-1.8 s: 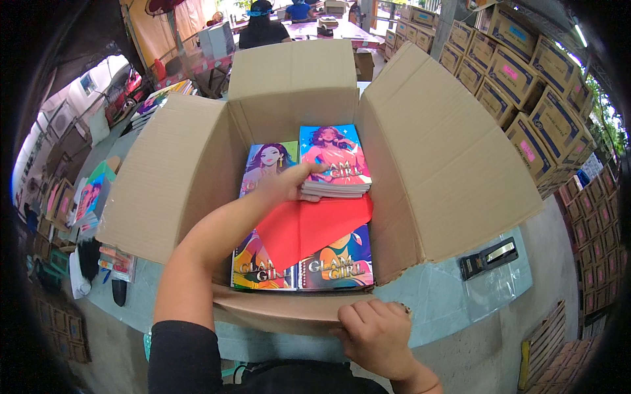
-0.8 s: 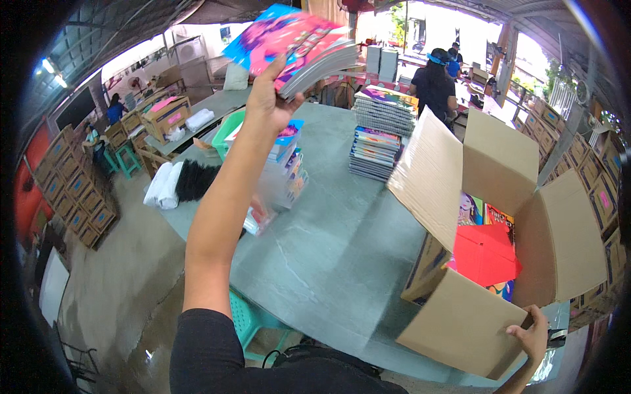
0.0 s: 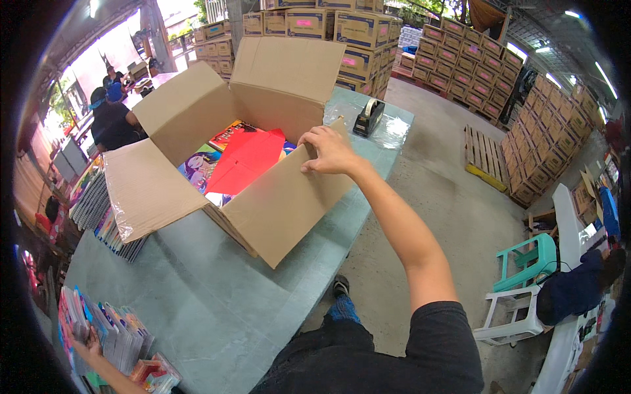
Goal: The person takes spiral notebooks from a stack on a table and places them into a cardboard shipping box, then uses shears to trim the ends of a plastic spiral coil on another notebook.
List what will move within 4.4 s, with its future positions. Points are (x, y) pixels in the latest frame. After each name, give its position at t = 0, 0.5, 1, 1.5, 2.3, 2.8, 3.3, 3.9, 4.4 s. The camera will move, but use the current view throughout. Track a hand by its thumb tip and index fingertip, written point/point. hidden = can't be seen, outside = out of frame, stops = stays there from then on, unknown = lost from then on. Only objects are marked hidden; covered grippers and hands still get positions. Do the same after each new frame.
stack of pink and blue Glam Girl notebooks: (75, 317) (74, 318) (73, 331) stops
open cardboard shipping box: (246, 167) (246, 167) (246, 167) (246, 167) (251, 169) (258, 179) (246, 167) (225, 167) (193, 177)
left hand: (64, 327)/(73, 324) (68, 332)/(80, 329) (102, 365)/(105, 365) outside outside outside outside outside outside
right hand: (304, 170)/(302, 146) (311, 170)/(306, 145) (266, 148)/(279, 152) (276, 161)/(266, 160) (241, 126)/(239, 125) (267, 186)/(236, 161) (272, 185)/(266, 166) (278, 202)/(270, 180) (245, 222)/(226, 187)

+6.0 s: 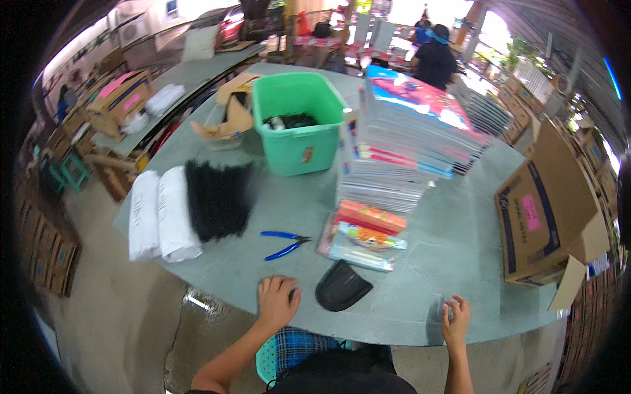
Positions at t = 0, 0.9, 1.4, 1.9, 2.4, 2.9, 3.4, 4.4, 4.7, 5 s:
green plastic bin: (299, 123) (299, 123) (299, 123) (299, 123) (299, 123) (299, 123) (299, 123) (290, 109) (293, 109) (291, 93)
left hand: (292, 291)/(290, 281) (280, 286)/(271, 270) (283, 260)/(283, 249) (288, 275)/(290, 264) (285, 276)/(289, 263) (318, 240)/(319, 225) (330, 211)/(327, 198) (298, 142)/(304, 121) (283, 134)/(290, 122) (291, 151)/(299, 131)
right hand: (445, 308)/(448, 302) (426, 328)/(435, 308) (441, 321)/(454, 302) (461, 315)/(475, 308) (456, 318)/(470, 309) (425, 289)/(432, 277) (399, 229)/(411, 216) (421, 256)/(424, 245) (456, 241)/(458, 229) (399, 118)/(387, 87)

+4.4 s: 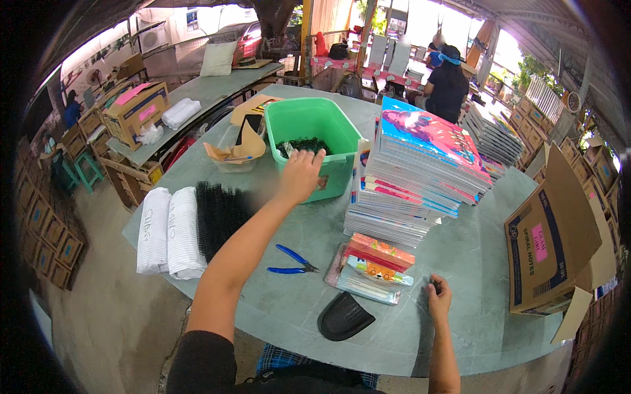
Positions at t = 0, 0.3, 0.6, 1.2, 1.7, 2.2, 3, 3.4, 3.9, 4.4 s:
left hand: (318, 174)/(325, 154) (303, 165)/(311, 153) (311, 185)/(320, 166) (321, 242)/(328, 228) (312, 253)/(318, 240) (367, 176)/(368, 157) (381, 162)/(382, 142) (379, 162)/(382, 140) (380, 167)/(386, 143) (378, 150)/(382, 119)
right hand: (432, 290)/(435, 279) (467, 277)/(470, 266) (419, 162)/(409, 132) (399, 155)/(388, 137) (400, 151)/(385, 138) (404, 150)/(387, 139) (405, 151)/(393, 135) (407, 155)/(392, 129) (408, 153)/(392, 129) (418, 127)/(398, 100)

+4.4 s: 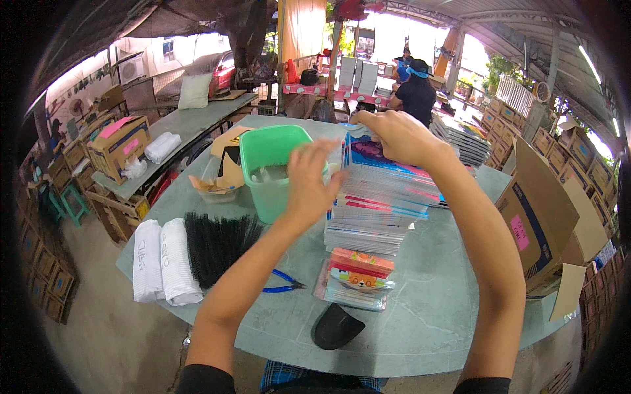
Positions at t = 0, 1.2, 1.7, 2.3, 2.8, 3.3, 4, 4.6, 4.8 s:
small batch of unbound notebooks: (380, 133) (361, 264) (372, 265) (372, 270) (380, 257) stops
black plastic spiral coil: hidden hidden hidden (249, 238) (241, 246) (298, 265) (301, 266) (299, 261) (298, 260)
left hand: (343, 171)/(343, 143) (335, 273)/(326, 256) (335, 246)/(340, 239) (257, 255)/(247, 252) (243, 248)/(234, 236) (313, 265)/(315, 258) (326, 270)/(322, 269) (318, 267)/(316, 257) (317, 266)/(316, 259)
right hand: (375, 146)/(356, 124) (392, 281)/(397, 265) (415, 256)/(413, 257) (423, 258)/(415, 266) (415, 249)/(419, 243) (349, 278)/(346, 260) (332, 268)/(343, 265) (336, 269)/(339, 261) (338, 264)/(341, 258)

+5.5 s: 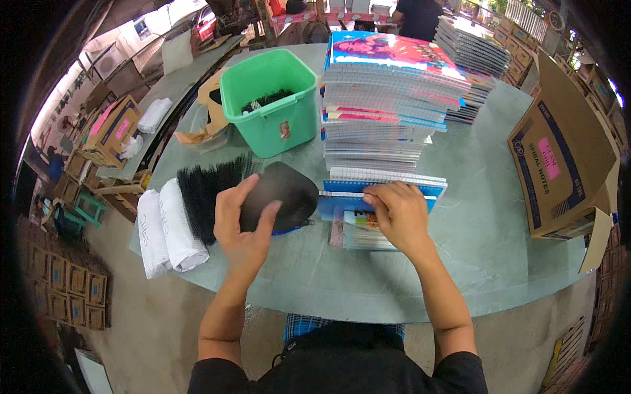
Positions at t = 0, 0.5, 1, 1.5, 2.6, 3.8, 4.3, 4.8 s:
Glam Girl notebook with blue back: (375, 204) (376, 204) (372, 202) (368, 205) (350, 207) (367, 204) (365, 205) (373, 205)
black plastic spiral coil: (301, 197) (308, 194) (311, 188) (333, 194) (353, 199) (361, 193) (360, 197) (369, 202)
black rubber pad: (281, 199) (305, 195) (332, 193) (369, 210) (372, 279) stops
blue-handled shears: (291, 229) (291, 229) (291, 229) (291, 229) (291, 229) (287, 231) (288, 213) (290, 231)
left hand: (287, 217)/(280, 191) (309, 210)/(309, 183) (339, 217)/(348, 195) (364, 212)/(372, 192) (407, 215)/(413, 199) (293, 246)/(297, 233) (301, 224)/(294, 216) (296, 216)/(310, 220)
right hand: (369, 200)/(370, 197) (371, 203)/(371, 196) (409, 197)/(405, 194) (408, 197)/(400, 196) (404, 210)/(398, 202) (326, 203)/(320, 187) (312, 200)/(300, 191) (311, 200)/(314, 192)

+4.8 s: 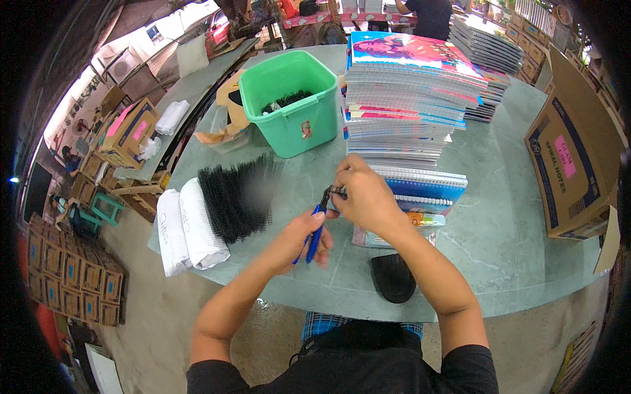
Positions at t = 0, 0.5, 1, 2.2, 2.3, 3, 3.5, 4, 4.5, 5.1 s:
Glam Girl notebook with blue back: (396, 202) (398, 203) (390, 206) (500, 228) stops
Glam Girl notebook with blue back: hidden hidden hidden hidden hidden (410, 211) (411, 198) (406, 197) (404, 197) (400, 199)
black plastic spiral coil: (393, 199) (396, 201) (390, 205) (481, 224) stops
black plastic spiral coil: hidden hidden hidden (271, 178) (270, 178) (255, 184) (247, 160) (320, 203) (312, 194) (311, 192)
blue-handled shears: (315, 227) (319, 229) (307, 175) (319, 225) stops
left hand: (321, 212)/(335, 217) (316, 212)/(331, 214) (327, 184)/(324, 185) (276, 208)/(264, 203) (275, 209)/(263, 204) (248, 180)/(249, 183) (227, 150)/(226, 138) (340, 199)/(337, 190) (333, 189)/(327, 179) (371, 255)/(366, 240)
right hand: (336, 197)/(339, 188) (339, 196)/(344, 189) (333, 212)/(330, 200) (488, 198)/(492, 192) (487, 189)/(492, 181) (371, 223)/(376, 216) (353, 188)/(367, 187) (358, 192)/(355, 180) (354, 197)/(347, 189) (343, 188)/(346, 174)

